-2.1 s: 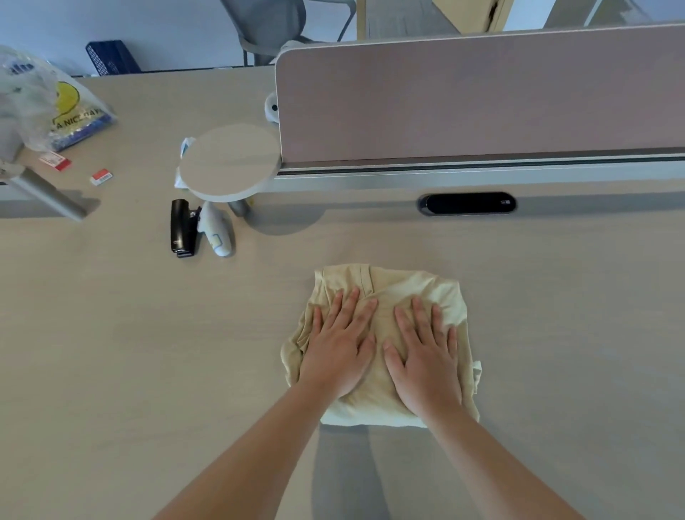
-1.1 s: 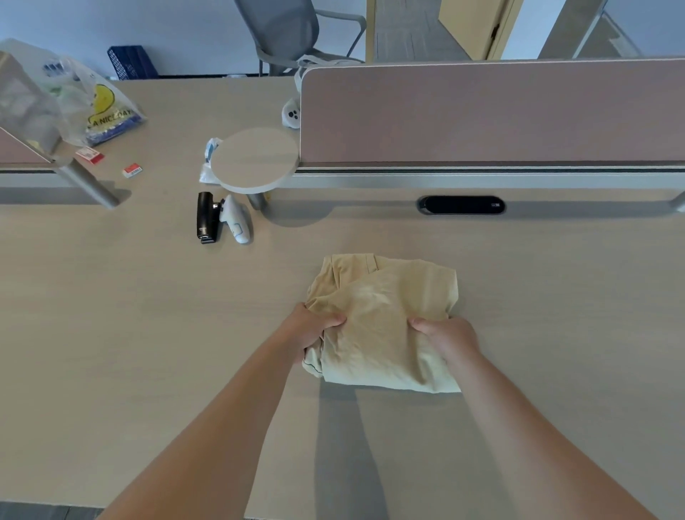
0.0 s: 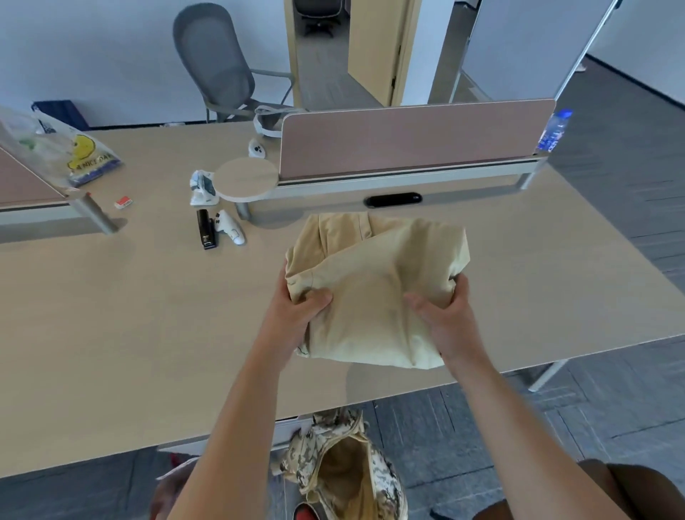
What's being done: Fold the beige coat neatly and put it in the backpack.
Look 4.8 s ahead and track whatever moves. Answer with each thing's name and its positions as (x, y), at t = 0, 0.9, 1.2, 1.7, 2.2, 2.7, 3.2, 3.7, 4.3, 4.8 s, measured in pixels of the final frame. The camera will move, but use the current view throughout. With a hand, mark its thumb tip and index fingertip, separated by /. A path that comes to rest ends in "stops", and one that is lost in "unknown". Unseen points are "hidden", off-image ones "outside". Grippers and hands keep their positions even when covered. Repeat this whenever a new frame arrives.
beige coat: (376, 289) outside outside outside (358, 513) (336, 508) (339, 488) (337, 483) (340, 475) (338, 474)
left hand: (331, 295)/(308, 253) outside outside outside outside/(330, 501) (321, 519)/(315, 495) (321, 505)/(320, 496) (320, 499)/(313, 477) (337, 496)/(332, 492) (336, 488)/(324, 471)
right hand: (408, 295)/(434, 274) outside/(519, 483) outside/(441, 503) outside/(417, 482) (379, 500)/(378, 464) (352, 495)/(342, 467) (358, 467)/(352, 445) (355, 467)/(348, 444) (354, 479)/(345, 464) (350, 472)/(343, 455)

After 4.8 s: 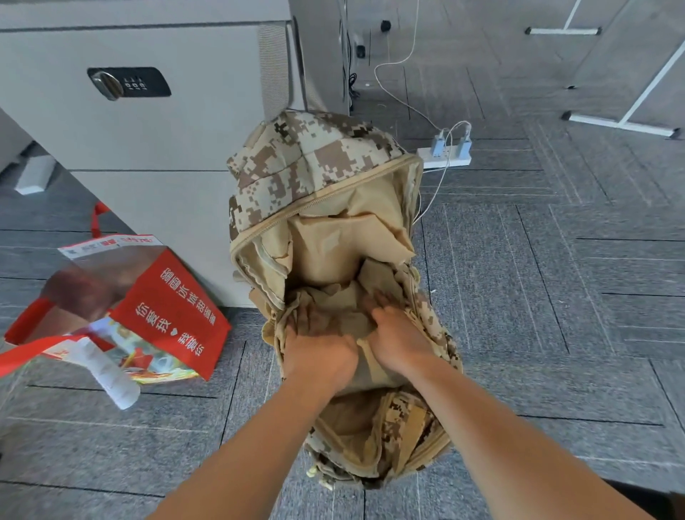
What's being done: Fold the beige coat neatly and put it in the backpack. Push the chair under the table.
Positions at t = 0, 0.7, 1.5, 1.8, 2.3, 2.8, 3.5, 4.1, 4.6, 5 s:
beige coat: (351, 327) (349, 329) (353, 334) (348, 325) (364, 338) stops
left hand: (342, 335)/(328, 320) (341, 335)/(333, 314) (333, 300)/(337, 288) (341, 338)/(335, 338) (324, 321)/(325, 288) unknown
right hand: (374, 327)/(367, 304) (358, 325)/(336, 305) (372, 308)/(368, 281) (372, 328)/(374, 311) (411, 304)/(406, 300) unknown

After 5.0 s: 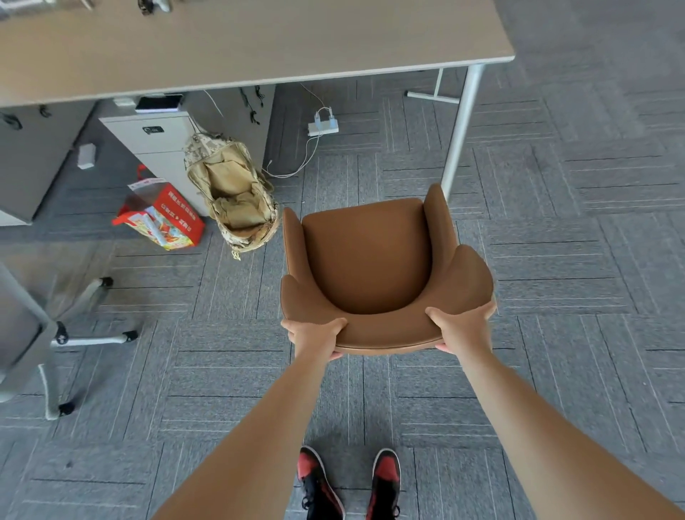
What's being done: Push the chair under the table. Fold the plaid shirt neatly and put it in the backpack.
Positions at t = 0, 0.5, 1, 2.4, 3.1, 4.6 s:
brown armchair: (379, 277) (377, 278) (368, 243) (353, 164) (356, 164) (330, 137)
left hand: (347, 320)/(293, 317) (341, 318)/(296, 302) (318, 254)/(290, 238) (301, 102)/(285, 94) (297, 82)/(281, 75) outside
right hand: (428, 310)/(481, 297) (437, 307)/(486, 292) (410, 244)/(449, 234) (369, 90)/(400, 84) (360, 73)/(390, 71) outside

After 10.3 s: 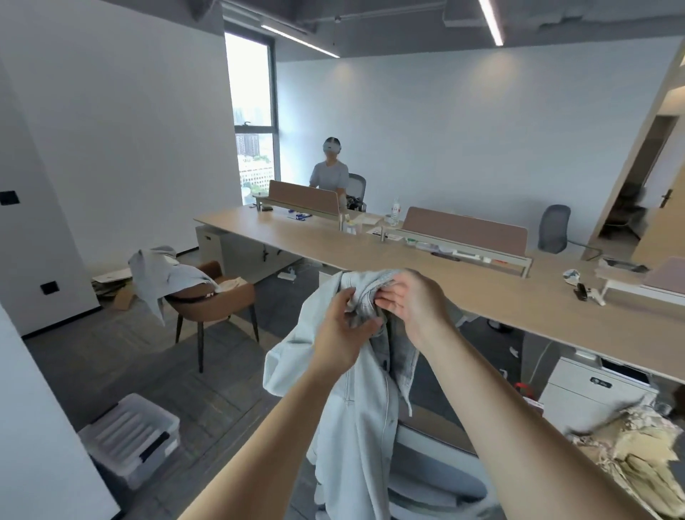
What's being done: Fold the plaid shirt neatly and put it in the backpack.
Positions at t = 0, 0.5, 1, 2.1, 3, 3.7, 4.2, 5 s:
light blue plaid shirt: (351, 391) (366, 327) (315, 304) (197, 219) (289, 189) (344, 183) (392, 178) (411, 209)
left hand: (379, 319)/(358, 294) (365, 224)/(365, 230) (298, 178)/(298, 177) (190, 136)/(195, 140) (263, 136)/(271, 137) (345, 139)/(343, 137) (389, 135)/(390, 133) (412, 172)/(413, 173)
right hand: (393, 279)/(380, 278) (399, 240)/(401, 220) (333, 235)/(348, 236) (200, 206)/(202, 206) (314, 147)/(313, 145) (387, 134)/(382, 134) (432, 131)/(428, 130) (453, 175)/(450, 174)

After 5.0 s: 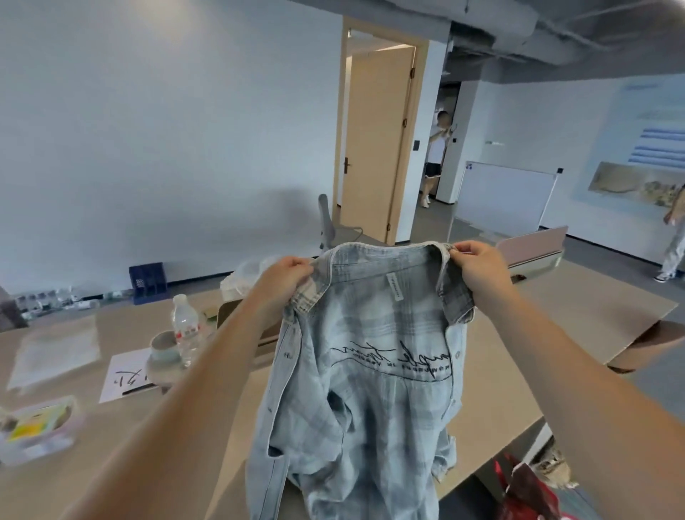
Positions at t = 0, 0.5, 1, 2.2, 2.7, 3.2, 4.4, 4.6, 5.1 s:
light blue plaid shirt: (366, 381) (381, 339) (389, 301) (374, 331) (384, 310) (419, 286) (435, 261) (430, 294) (428, 271)
left hand: (313, 269)/(314, 271) (318, 257)/(322, 264) (344, 206)/(325, 214) (354, 238)/(359, 235) (335, 259)/(334, 256) (401, 269)/(376, 275) (363, 132)/(354, 142) (367, 175)/(351, 178) (373, 185)/(373, 191)
right hand: (449, 251)/(446, 252) (418, 243)/(416, 244) (419, 196)/(415, 196) (362, 255)/(351, 237) (366, 232)/(368, 232) (404, 191)/(416, 191) (547, 141)/(538, 132) (529, 177)/(521, 172) (490, 187)/(486, 186)

